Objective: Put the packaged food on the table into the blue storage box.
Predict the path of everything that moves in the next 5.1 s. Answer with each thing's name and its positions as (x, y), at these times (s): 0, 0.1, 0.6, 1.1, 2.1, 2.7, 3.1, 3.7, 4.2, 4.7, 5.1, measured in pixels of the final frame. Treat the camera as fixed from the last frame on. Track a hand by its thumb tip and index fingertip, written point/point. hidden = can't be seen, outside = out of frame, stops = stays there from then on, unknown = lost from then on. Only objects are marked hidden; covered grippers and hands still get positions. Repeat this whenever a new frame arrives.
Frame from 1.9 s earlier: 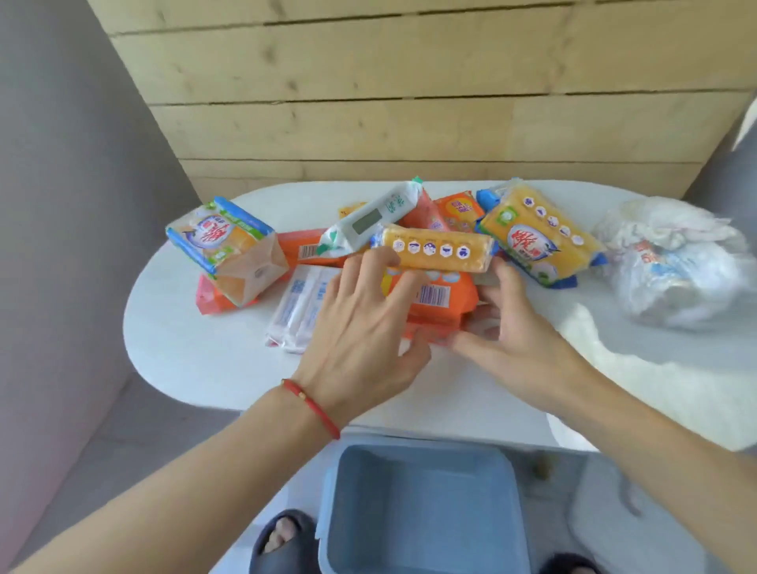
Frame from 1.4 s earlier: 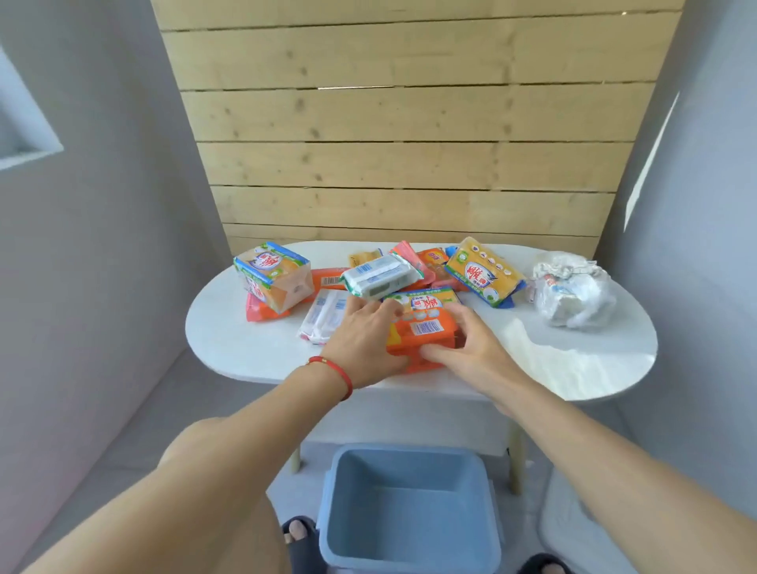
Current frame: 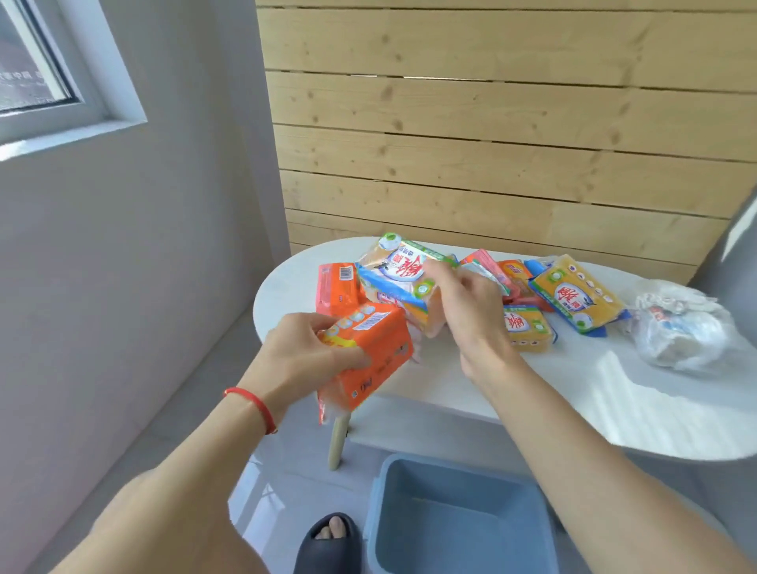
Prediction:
large orange pack with yellow label: (367, 353) (404, 366) (449, 366) (449, 366) (449, 366) (442, 377) (476, 479) (470, 571) outside outside outside
thick yellow twin pack with blue-green trim: (406, 282) (448, 297) (576, 483) (465, 537) outside outside stops
blue storage box: (461, 521) (461, 521) (461, 521) (495, 567) (499, 569) (489, 563) stops
left hand: (369, 363)/(361, 341) (411, 377)/(396, 349) (414, 447)/(402, 430) outside/(390, 548) (414, 560)/(402, 556) (401, 563)/(397, 553) (402, 567)/(397, 560) (404, 558)/(395, 553) (407, 566)/(393, 559) (402, 485)/(397, 471) (386, 413)/(392, 409)
right hand: (427, 265)/(431, 301) (471, 283)/(462, 316) (633, 477)/(565, 453) (468, 546)/(466, 537) outside/(429, 523) (480, 407)/(431, 339) (483, 530)/(485, 451) (451, 571)/(491, 537) (461, 564)/(461, 561) (500, 316)/(484, 306) (485, 264)/(493, 274)

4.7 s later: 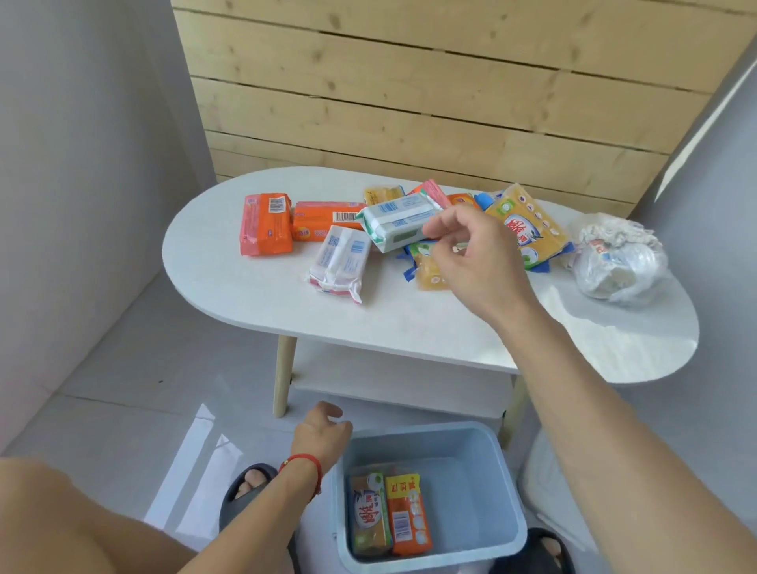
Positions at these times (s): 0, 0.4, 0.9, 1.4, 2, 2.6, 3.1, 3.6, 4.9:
orange and pink packet: (432, 195) (426, 192) (430, 206) (377, 397) (370, 466) (382, 463) stops
yellow packet with blue-green trim: (432, 267) (432, 267) (432, 267) (432, 267) (432, 267) (432, 267) (432, 267) (432, 267) (449, 431)
yellow packet with blue-green trim: (529, 227) (529, 227) (529, 227) (529, 227) (529, 227) (529, 227) (529, 227) (529, 227) (543, 264)
left hand: (344, 425)/(340, 413) (325, 356)/(331, 352) (329, 364)/(339, 331) (338, 429)/(335, 425) (348, 465)/(343, 453) (349, 465)/(349, 455) (349, 458)/(337, 446) (349, 248)/(363, 239) (479, 432)/(478, 426)
right hand: (443, 246)/(427, 235) (431, 193)/(440, 206) (435, 188)/(441, 197) (394, 388)/(364, 357) (393, 477)/(374, 447) (371, 495)/(369, 463) (379, 448)/(376, 463) (437, 252)/(431, 243) (536, 265)/(550, 240)

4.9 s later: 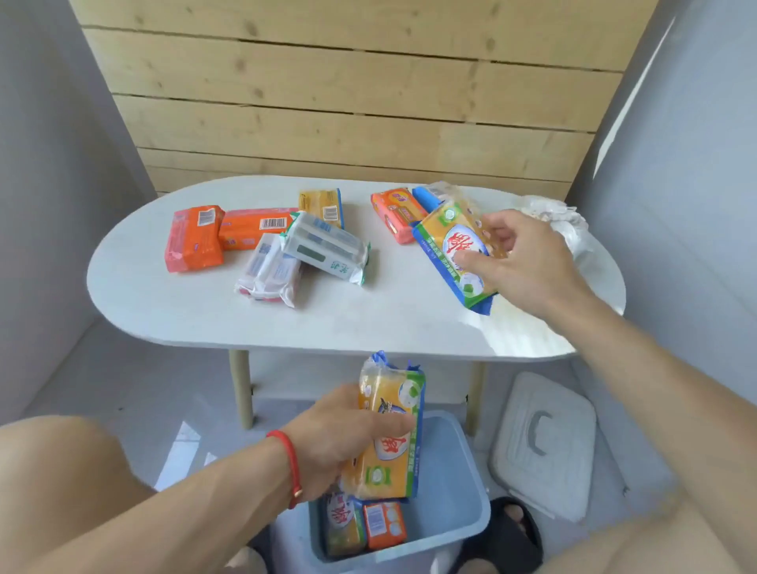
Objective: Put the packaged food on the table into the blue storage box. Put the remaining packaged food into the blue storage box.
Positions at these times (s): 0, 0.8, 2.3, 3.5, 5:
yellow packet with blue-green trim: (386, 428) (348, 508) (335, 521) stops
yellow packet with blue-green trim: (461, 254) (416, 490) (413, 515) (400, 516) (400, 516)
white packet with green trim: (326, 247) (326, 247) (326, 247) (320, 247) (402, 479)
left hand: (411, 426)/(413, 420) (354, 498)/(334, 480) (323, 499)/(293, 461) (296, 285)/(271, 263) (319, 534)/(329, 481)
right hand: (456, 255)/(469, 230) (416, 493)/(424, 477) (394, 487)/(400, 453) (326, 277)/(329, 227) (437, 509)/(414, 463)

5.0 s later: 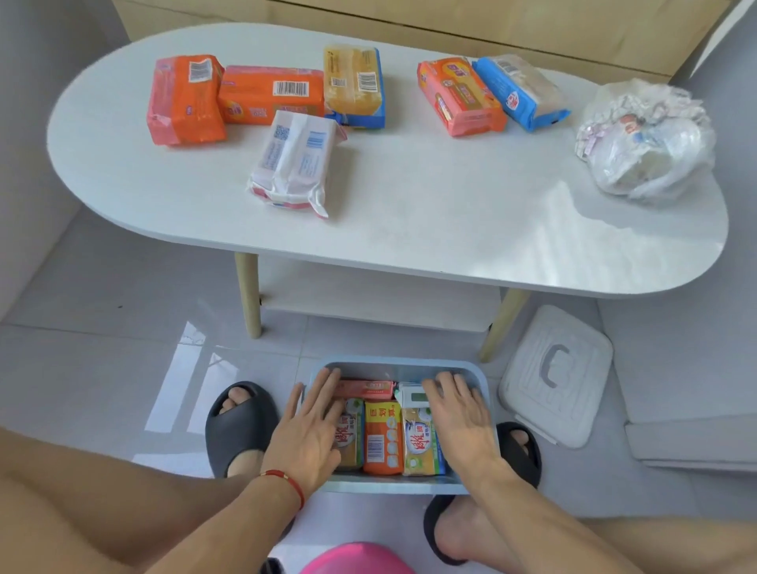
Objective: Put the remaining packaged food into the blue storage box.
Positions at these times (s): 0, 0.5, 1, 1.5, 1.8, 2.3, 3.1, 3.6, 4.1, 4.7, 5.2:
orange and pink packet: (271, 95) (271, 95) (271, 95) (271, 95) (271, 95) (283, 92) (397, 148) (412, 413) (361, 430) stops
orange and pink packet with printed logo: (460, 96) (460, 96) (460, 96) (460, 96) (460, 96) (450, 88) (493, 159) (493, 398) (442, 411) (449, 414) (452, 422)
left hand: (335, 440)/(345, 393) (335, 438)/(346, 383) (337, 431)/(343, 386) (349, 296)/(362, 286) (301, 144)/(313, 131) (260, 102)/(270, 62) (425, 173)/(369, 152) (431, 425)/(421, 418) (380, 434)/(355, 418) stops
right hand: (451, 425)/(431, 382) (413, 427)/(414, 388) (396, 437)/(405, 390) (361, 347)/(352, 367) (460, 174)/(439, 158) (445, 128)/(460, 91) (478, 159)/(471, 148) (491, 408)/(465, 367) (438, 436)/(456, 414) (441, 468)/(444, 434) (427, 452)/(432, 439)

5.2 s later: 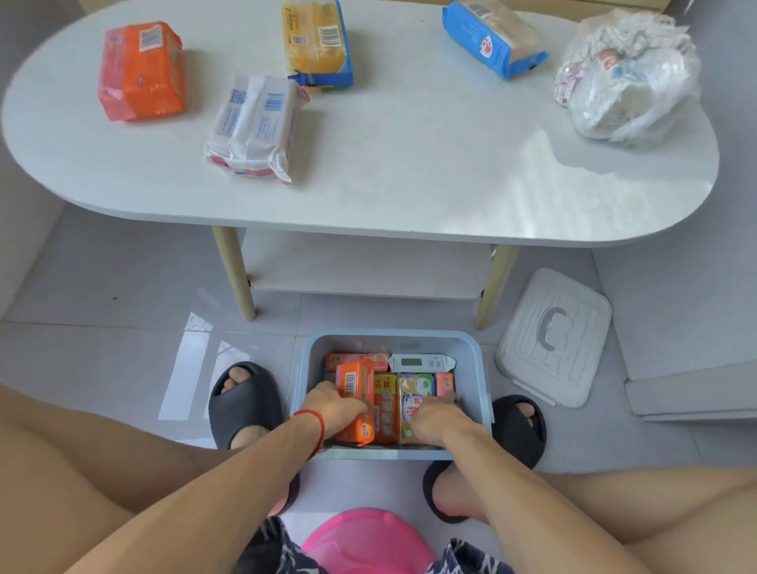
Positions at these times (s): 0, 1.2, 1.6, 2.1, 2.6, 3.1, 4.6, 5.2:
orange and pink packet: (355, 401) (395, 176) (395, 182) (399, 366) (382, 404) (377, 406) (370, 413) (370, 413)
orange and pink packet with printed logo: (446, 388) (444, 408) stops
white packet with blue print and red trim: (254, 127) (281, 119) (286, 149) (319, 372) (343, 403) (341, 407) (324, 417) (324, 417)
orange and pink packet: (142, 71) (142, 71) (142, 71) (142, 71) (142, 71) (142, 71) (212, 102) (286, 247)
yellow packet with blue edge and barcode: (317, 43) (317, 43) (317, 43) (317, 43) (317, 43) (317, 43) (311, 61) (368, 194)
left hand: (371, 403)/(350, 390) (296, 136)/(268, 85) (306, 158)/(263, 96) (340, 373)/(323, 321) (355, 405)/(343, 367) (340, 419)/(333, 364) (224, 129)/(185, 96) (299, 276)/(272, 187)
right hand: (422, 418)/(428, 406) (409, 142)/(398, 149) (410, 144)/(396, 173) (382, 340)/(386, 329) (392, 392)/(387, 383) (399, 415)/(405, 380) (295, 87)/(310, 78) (343, 235)/(397, 141)

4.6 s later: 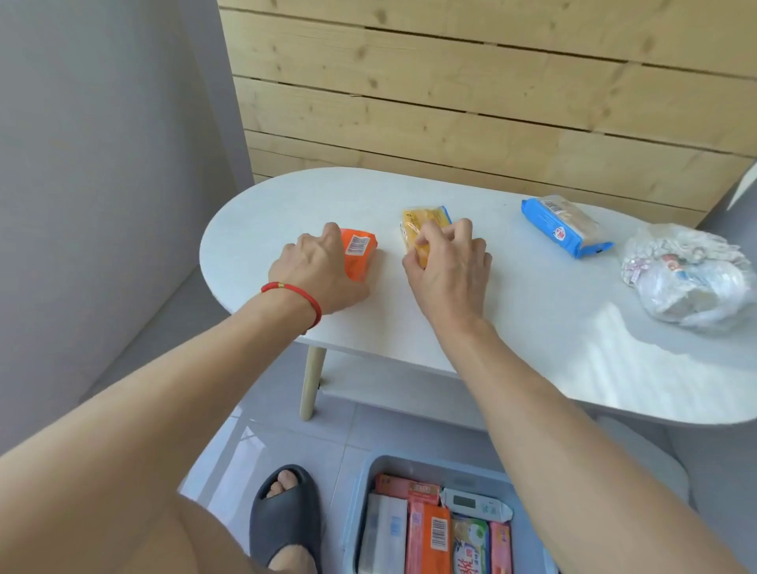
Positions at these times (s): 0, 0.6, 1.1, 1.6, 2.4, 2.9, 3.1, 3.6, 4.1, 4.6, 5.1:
orange and pink packet: (351, 256) (400, 382) (403, 509) (388, 526) (385, 545) (378, 534) stops
yellow packet with blue edge and barcode: (427, 234) (467, 344) (459, 523) (429, 530) (420, 547) stops
blue and beige packet: (567, 226) (567, 226) (567, 226) (567, 226) (567, 226) (567, 226) (567, 226) (547, 220) (524, 326) (476, 531) (406, 479)
left hand: (360, 278)/(335, 251) (421, 417)/(397, 332) (431, 535)/(401, 474) (411, 541)/(395, 478) (377, 548)/(399, 478) (500, 377)/(498, 358) (494, 286)/(497, 263) (520, 259)/(517, 219) (497, 345)/(506, 283) (465, 535)/(479, 478) (388, 466)/(393, 436)
right hand: (414, 253)/(426, 247) (452, 383)/(499, 310) (452, 540)/(477, 504) (409, 569)/(465, 500) outside/(436, 502) (522, 384)/(506, 370) (546, 301)/(560, 256) (551, 240)/(573, 227) (533, 348)/(544, 309) (462, 544)/(484, 506) (444, 523)/(424, 475)

